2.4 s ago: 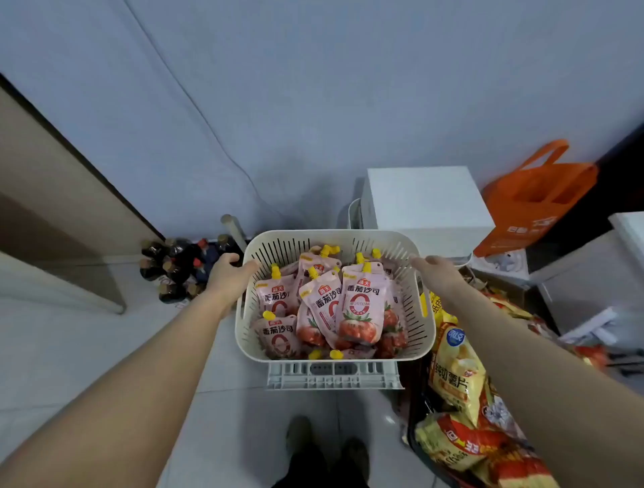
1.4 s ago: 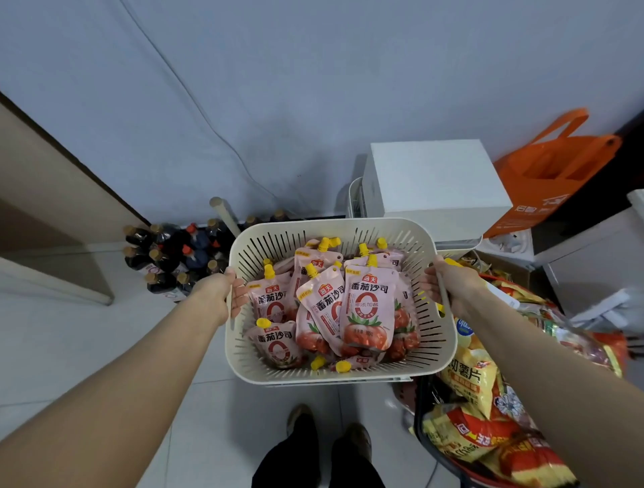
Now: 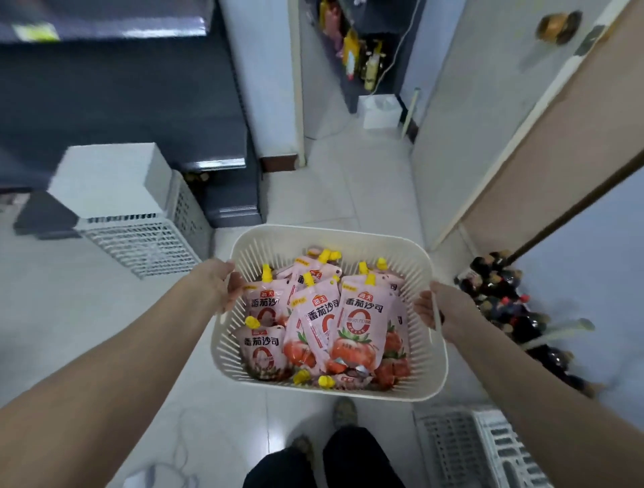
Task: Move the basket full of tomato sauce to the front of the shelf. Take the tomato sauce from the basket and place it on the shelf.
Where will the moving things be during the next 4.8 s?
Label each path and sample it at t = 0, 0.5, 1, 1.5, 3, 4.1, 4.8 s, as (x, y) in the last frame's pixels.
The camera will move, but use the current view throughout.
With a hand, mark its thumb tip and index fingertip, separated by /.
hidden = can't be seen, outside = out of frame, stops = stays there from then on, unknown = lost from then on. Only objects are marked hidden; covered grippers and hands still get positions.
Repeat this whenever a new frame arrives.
white plastic basket: (329, 312) (222, 273) (150, 240) (122, 199) (149, 181) stops
pink tomato sauce pouch: (359, 324) (210, 242) (116, 183) (56, 131) (67, 110) (73, 118) outside
pink tomato sauce pouch: (321, 324) (176, 262) (82, 200) (21, 142) (37, 109) (49, 121) outside
pink tomato sauce pouch: (265, 303) (109, 278) (11, 214) outside outside stops
pink tomato sauce pouch: (263, 352) (134, 317) (39, 249) outside outside hidden outside
left hand: (235, 266)/(239, 275) (54, 268)/(59, 263) outside outside outside (46, 109)/(47, 112) outside
right hand: (432, 279)/(423, 294) (252, 183)/(247, 189) (150, 126)/(144, 134) (107, 90)/(99, 96) (112, 87)/(108, 96) (72, 101)/(86, 105) outside

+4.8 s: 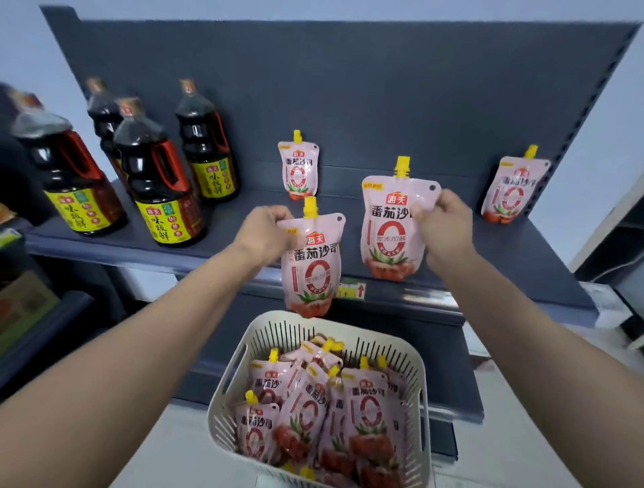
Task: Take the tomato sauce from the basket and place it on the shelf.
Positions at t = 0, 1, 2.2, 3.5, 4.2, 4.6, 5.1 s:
pink tomato sauce pouch: (394, 225) (390, 174) (389, 184) (386, 177) stops
pink tomato sauce pouch: (312, 264) (342, 192) (346, 194) (349, 177) (342, 176) stops
left hand: (302, 244)/(293, 237) (333, 159)/(327, 153) (336, 161)/(337, 157) (344, 145)/(347, 128) (321, 269)/(326, 243) (294, 375)/(300, 355) (305, 389)/(293, 363)
right hand: (413, 209)/(413, 201) (401, 159)/(401, 153) (400, 170)/(399, 162) (390, 149)/(395, 127) (362, 264)/(361, 241) (344, 366)/(348, 351) (362, 402)/(372, 398)

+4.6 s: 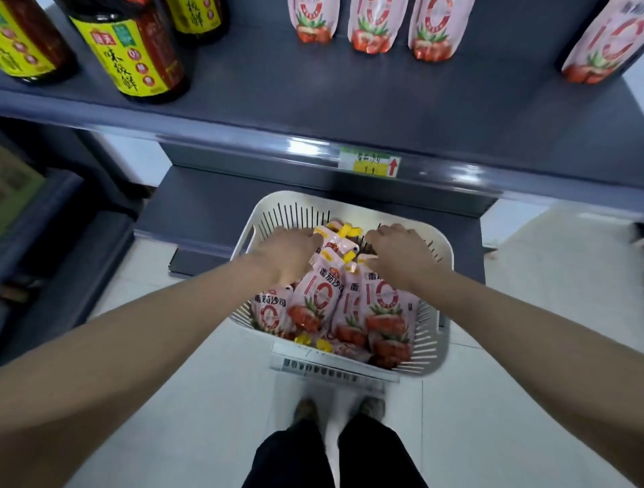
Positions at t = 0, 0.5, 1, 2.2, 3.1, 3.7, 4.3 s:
pink tomato sauce pouch: (385, 300) (382, 295) (371, 300) outside (514, 14) (508, 13) (508, 13)
pink tomato sauce pouch: (317, 295) (321, 293) (316, 296) (478, 44) (433, 74) (513, 68) (549, 95)
left hand: (311, 262)/(316, 241) (321, 275)/(307, 250) (323, 280)/(313, 263) (512, 3)/outside (476, 22)/(482, 2) (582, 5)/outside (636, 27)/outside
right hand: (368, 254)/(371, 239) (379, 288)/(389, 285) (364, 284)/(373, 286) outside outside outside outside

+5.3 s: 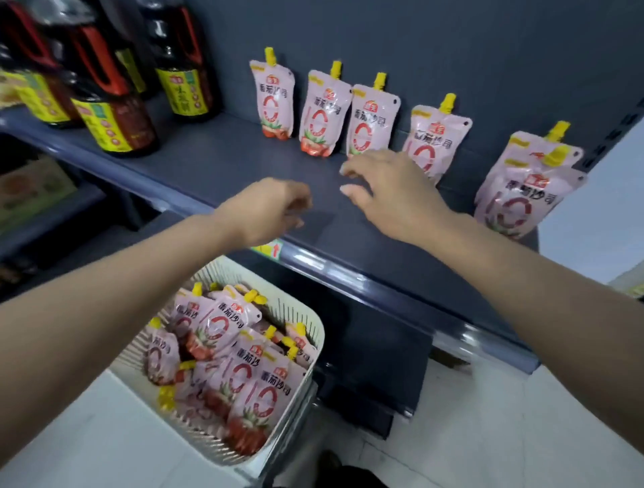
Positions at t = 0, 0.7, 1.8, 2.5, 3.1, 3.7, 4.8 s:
pink tomato sauce pouch: (221, 324) (219, 322) (197, 312) (316, 183) (414, 188) (417, 193) (417, 182)
pink tomato sauce pouch: (240, 374) (240, 374) (231, 348) (394, 223) (517, 231) (506, 236) (502, 236)
left hand: (299, 222)/(302, 209) (193, 331)/(202, 314) (181, 296)/(187, 289) (291, 164)/(300, 151) (415, 168)/(418, 155) (423, 173)/(423, 164) (419, 167)/(424, 158)
right hand: (344, 182)/(342, 168) (258, 346)/(259, 343) (228, 317)/(229, 309) (410, 173)/(415, 169) (551, 186)/(551, 186) (533, 192)/(536, 179) (498, 163)/(494, 166)

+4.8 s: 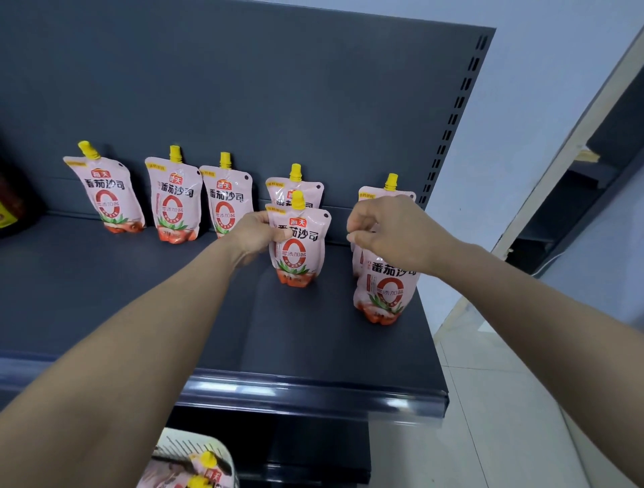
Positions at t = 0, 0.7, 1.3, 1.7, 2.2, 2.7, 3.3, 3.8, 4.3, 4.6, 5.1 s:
pink tomato sauce pouch: (297, 244) (308, 225) stops
pink tomato sauce pouch: outside outside outside outside outside outside outside (154, 477) (309, 359) (398, 324) (399, 326)
pink tomato sauce pouch: outside outside outside outside outside outside outside outside (92, 444) (242, 368) (290, 333)
left hand: (288, 238)/(292, 226) (210, 283)/(214, 257) outside outside outside outside outside outside (64, 335)/(56, 370) (215, 280)/(212, 308) (258, 271)/(270, 279)
right hand: (349, 233)/(348, 234) (247, 307)/(252, 303) outside outside outside outside outside (142, 442)/(137, 431) (318, 301)/(305, 294) (407, 276)/(392, 262) unknown

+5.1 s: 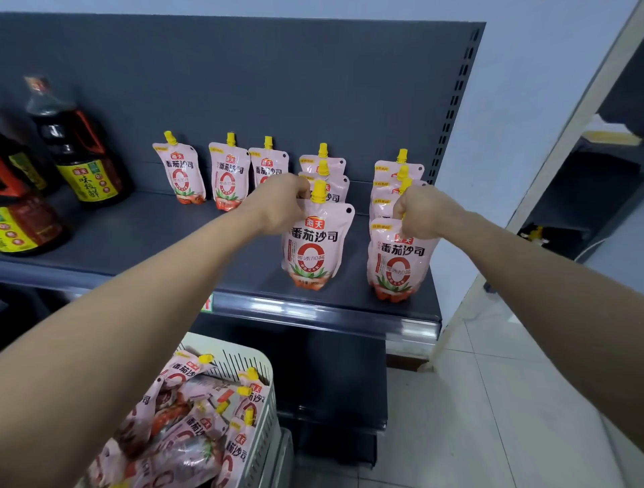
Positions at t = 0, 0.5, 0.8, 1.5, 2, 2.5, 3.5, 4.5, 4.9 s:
pink tomato sauce pouch: (314, 244) (314, 243) (303, 233) (313, 224) (312, 222) (285, 222) stops
pink tomato sauce pouch: (144, 411) (144, 411) (144, 411) (144, 411) (144, 411) (144, 411) (142, 397) (166, 218) (244, 171)
pink tomato sauce pouch: (106, 466) (106, 466) (106, 466) (106, 466) (106, 466) (106, 466) (115, 458) (125, 270) (177, 220)
left hand: (293, 205)/(301, 210) (297, 206)/(303, 209) (287, 200)/(292, 203) (298, 197)/(307, 198) (289, 190)/(298, 181) (147, 331)/(156, 322) (77, 429)/(99, 409) (82, 237)/(77, 246) (150, 186)/(151, 192)

